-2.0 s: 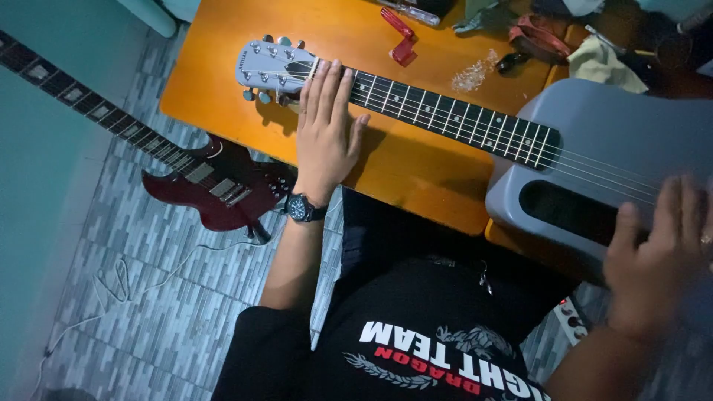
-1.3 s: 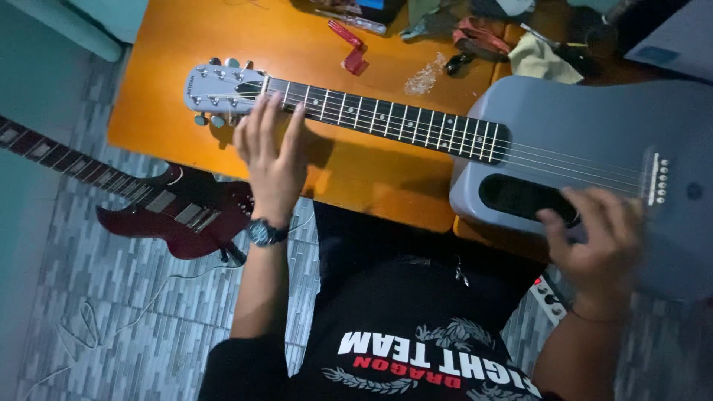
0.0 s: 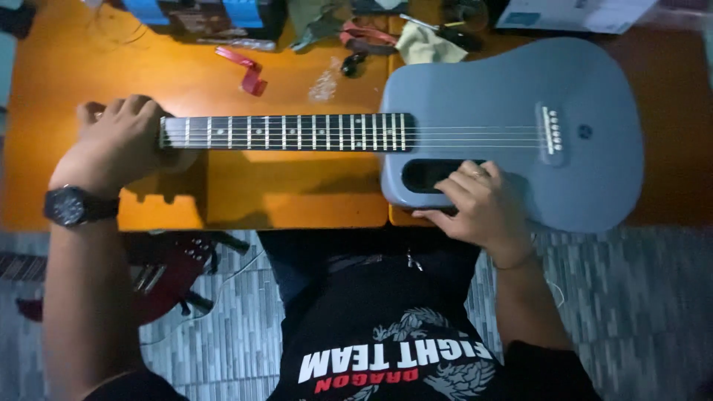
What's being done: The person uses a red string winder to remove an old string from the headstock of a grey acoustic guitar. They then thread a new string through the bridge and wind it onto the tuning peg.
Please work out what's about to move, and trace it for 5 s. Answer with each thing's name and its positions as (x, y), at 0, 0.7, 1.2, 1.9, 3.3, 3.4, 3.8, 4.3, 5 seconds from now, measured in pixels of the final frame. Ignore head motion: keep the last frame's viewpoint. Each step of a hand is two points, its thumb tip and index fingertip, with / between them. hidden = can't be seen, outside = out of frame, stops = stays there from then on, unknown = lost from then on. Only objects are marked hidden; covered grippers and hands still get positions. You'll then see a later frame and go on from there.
red string winder: (248, 71) (248, 71) (248, 71) (248, 71) (252, 65) (275, 58) (351, 242) (279, 216) (137, 209)
left hand: (193, 153)/(156, 119) (268, 171)/(242, 113) (340, 200)/(339, 178) (245, 196)/(243, 192) (250, 205)/(252, 206) (249, 205)/(253, 207) (342, 263)/(328, 209) (283, 218)/(290, 204) (151, 198)/(145, 196)
right hand: (416, 213)/(440, 190) (434, 177)/(447, 157) (414, 39)/(405, 29) (340, 54)/(343, 51) (251, 83)/(237, 61) (272, 78)/(256, 60) (347, 252)/(326, 252) (409, 180)/(414, 153) (365, 170)/(369, 144)

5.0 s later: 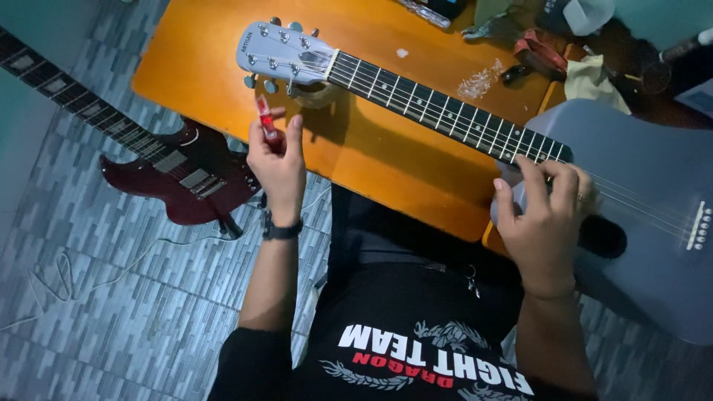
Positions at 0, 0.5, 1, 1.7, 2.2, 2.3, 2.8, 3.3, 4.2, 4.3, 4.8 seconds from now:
red string winder: (267, 123) (261, 96) (274, 128) (288, 109) (283, 111) (274, 110) (283, 103) (291, 103) (281, 99) (278, 98) (294, 103)
left hand: (294, 120)/(287, 115) (270, 91)/(265, 87) (281, 128)/(277, 128) (298, 105)/(290, 112) (291, 107)/(282, 103) (282, 100)/(271, 96) (281, 107)/(278, 104) (294, 121)/(289, 122) (269, 105)/(264, 104) (264, 103)/(256, 101) (309, 123)/(302, 120)
right hand: (502, 182)/(521, 159) (505, 165)/(516, 159) (481, 156)/(497, 147) (475, 157)/(478, 103) (476, 157)/(475, 104) (476, 158)/(476, 106) (477, 158)/(482, 106) (471, 159)/(481, 105) (465, 132)/(470, 134) (468, 131)/(471, 130) (467, 142)/(481, 137)

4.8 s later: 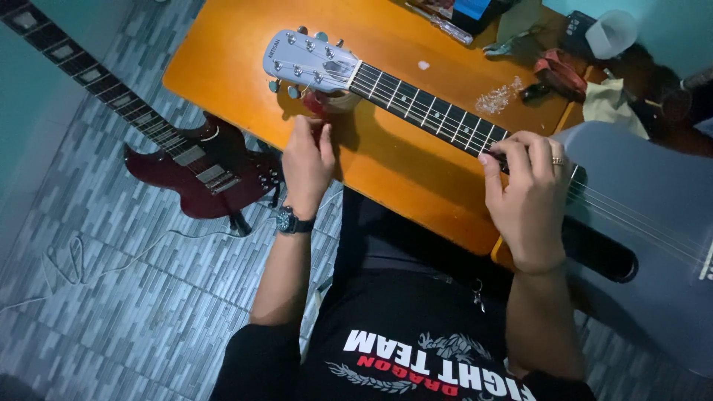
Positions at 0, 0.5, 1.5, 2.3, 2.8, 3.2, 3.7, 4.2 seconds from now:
red string winder: (315, 108) (317, 109) (288, 111) (287, 98) (287, 93) (298, 99) (291, 91) (288, 92)
grey acoustic guitar: (559, 174) (559, 174) (559, 174) (559, 174) (559, 174) (559, 174) (551, 168) (546, 168)
left hand: (328, 128)/(321, 124) (320, 124)/(319, 121) (278, 108)/(275, 103) (272, 94)/(267, 91) (270, 91)/(271, 86) (307, 124)/(309, 115) (296, 105)/(284, 91) (287, 104)/(281, 98)
right hand: (482, 157)/(495, 152) (479, 163)/(493, 149) (485, 159)/(486, 154) (487, 160)/(486, 154) (485, 160)/(486, 150) (485, 161)/(485, 152) (479, 171)/(491, 154) (488, 164)/(486, 112)

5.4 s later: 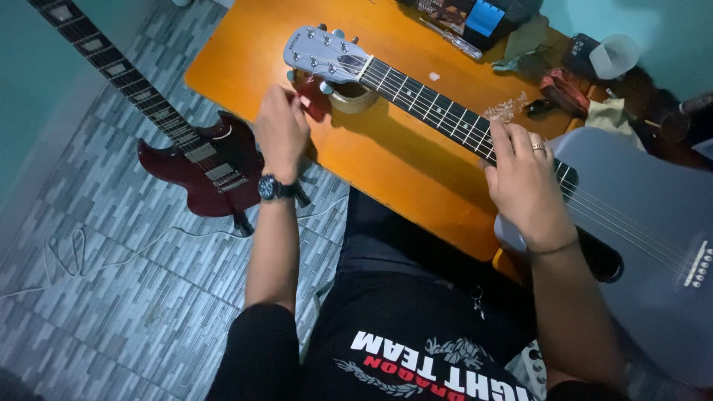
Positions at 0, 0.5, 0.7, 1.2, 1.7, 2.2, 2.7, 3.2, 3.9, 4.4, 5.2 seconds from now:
red string winder: (305, 95) (313, 91) (298, 89) (307, 90) (299, 86) (272, 100) (287, 80) (293, 81) (293, 71) (286, 70) (296, 91)
grey acoustic guitar: (551, 174) (551, 174) (551, 174) (551, 174) (551, 174) (551, 174) (551, 174) (551, 174) (563, 175) (571, 178) (575, 191)
left hand: (298, 102)/(295, 102) (321, 110)/(315, 111) (292, 96)/(286, 91) (317, 108)/(314, 102) (293, 93)/(288, 86) (263, 100)/(269, 86) (270, 82)/(277, 71) (303, 101)/(298, 97) (290, 85)/(282, 82) (276, 71)/(272, 68) (288, 93)/(285, 91)
right hand: (487, 166)/(492, 119) (489, 167)/(493, 119) (488, 168)/(493, 120) (485, 165)/(492, 120) (489, 168)/(493, 119) (486, 166)/(494, 121) (487, 168)/(493, 120) (485, 164)/(493, 119) (495, 166)/(502, 113) (507, 174)/(512, 121) (511, 186)/(514, 136)

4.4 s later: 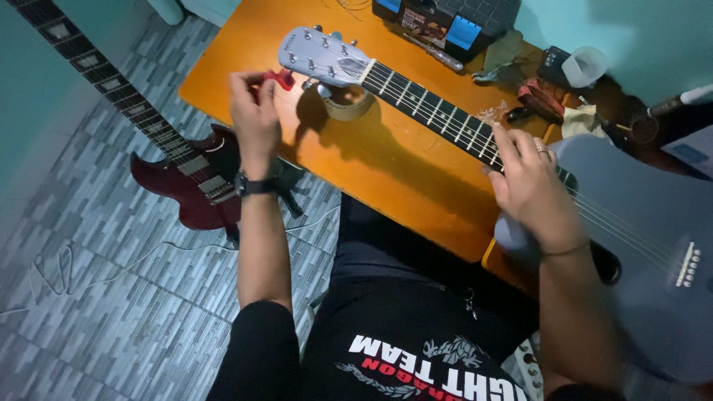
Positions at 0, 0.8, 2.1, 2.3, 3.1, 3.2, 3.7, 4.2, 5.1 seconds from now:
red string winder: (278, 80) (289, 100) (300, 107) (302, 103) (295, 108) (300, 111) (309, 115) (322, 109) (317, 106)
grey acoustic guitar: (550, 176) (555, 188) (558, 187) stops
left hand: (269, 81)/(265, 78) (281, 103)/(278, 100) (310, 118)/(308, 115) (301, 116)/(297, 115) (287, 115)/(285, 102) (289, 114)/(289, 102) (310, 118)/(309, 106) (325, 117)/(321, 103) (327, 126)/(326, 123)
right hand: (491, 174)/(493, 124) (496, 185)/(496, 139) stops

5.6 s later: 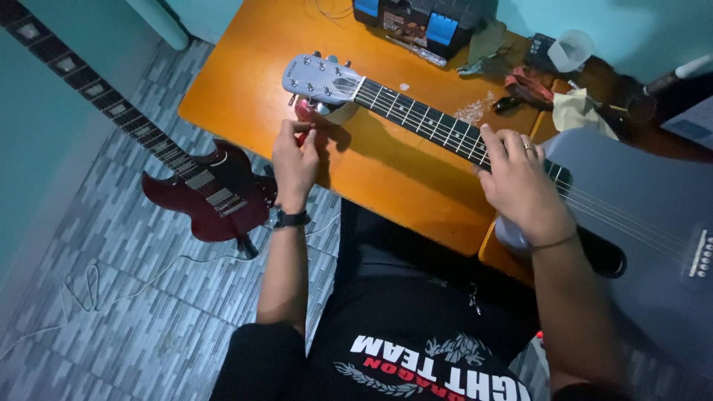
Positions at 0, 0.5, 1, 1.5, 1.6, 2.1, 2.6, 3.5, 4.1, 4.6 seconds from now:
red string winder: (303, 118) (283, 129) (423, 149) (488, 145) (482, 134) (405, 65) (334, 33) (317, 43) (316, 54) (317, 62)
grey acoustic guitar: (548, 176) (548, 176) (548, 176) (548, 176) (548, 176) (537, 179) (525, 168) (526, 165) stops
left hand: (314, 133)/(311, 128) (279, 138)/(281, 125) (414, 170)/(410, 152) (474, 175)/(480, 157) (458, 165)/(461, 153) (378, 113)/(381, 126) (373, 106)/(378, 82) (373, 108)/(375, 82) (367, 106)/(370, 83) (367, 108)/(374, 83)
right hand: (481, 172)/(481, 127) (482, 179)/(480, 134) (459, 182)/(465, 150) (482, 160)/(477, 144) (477, 151)/(465, 143) (425, 70)/(414, 68) (335, 23)/(331, 23) (321, 31)/(316, 40) (334, 47)/(324, 50) (322, 52)/(306, 55)

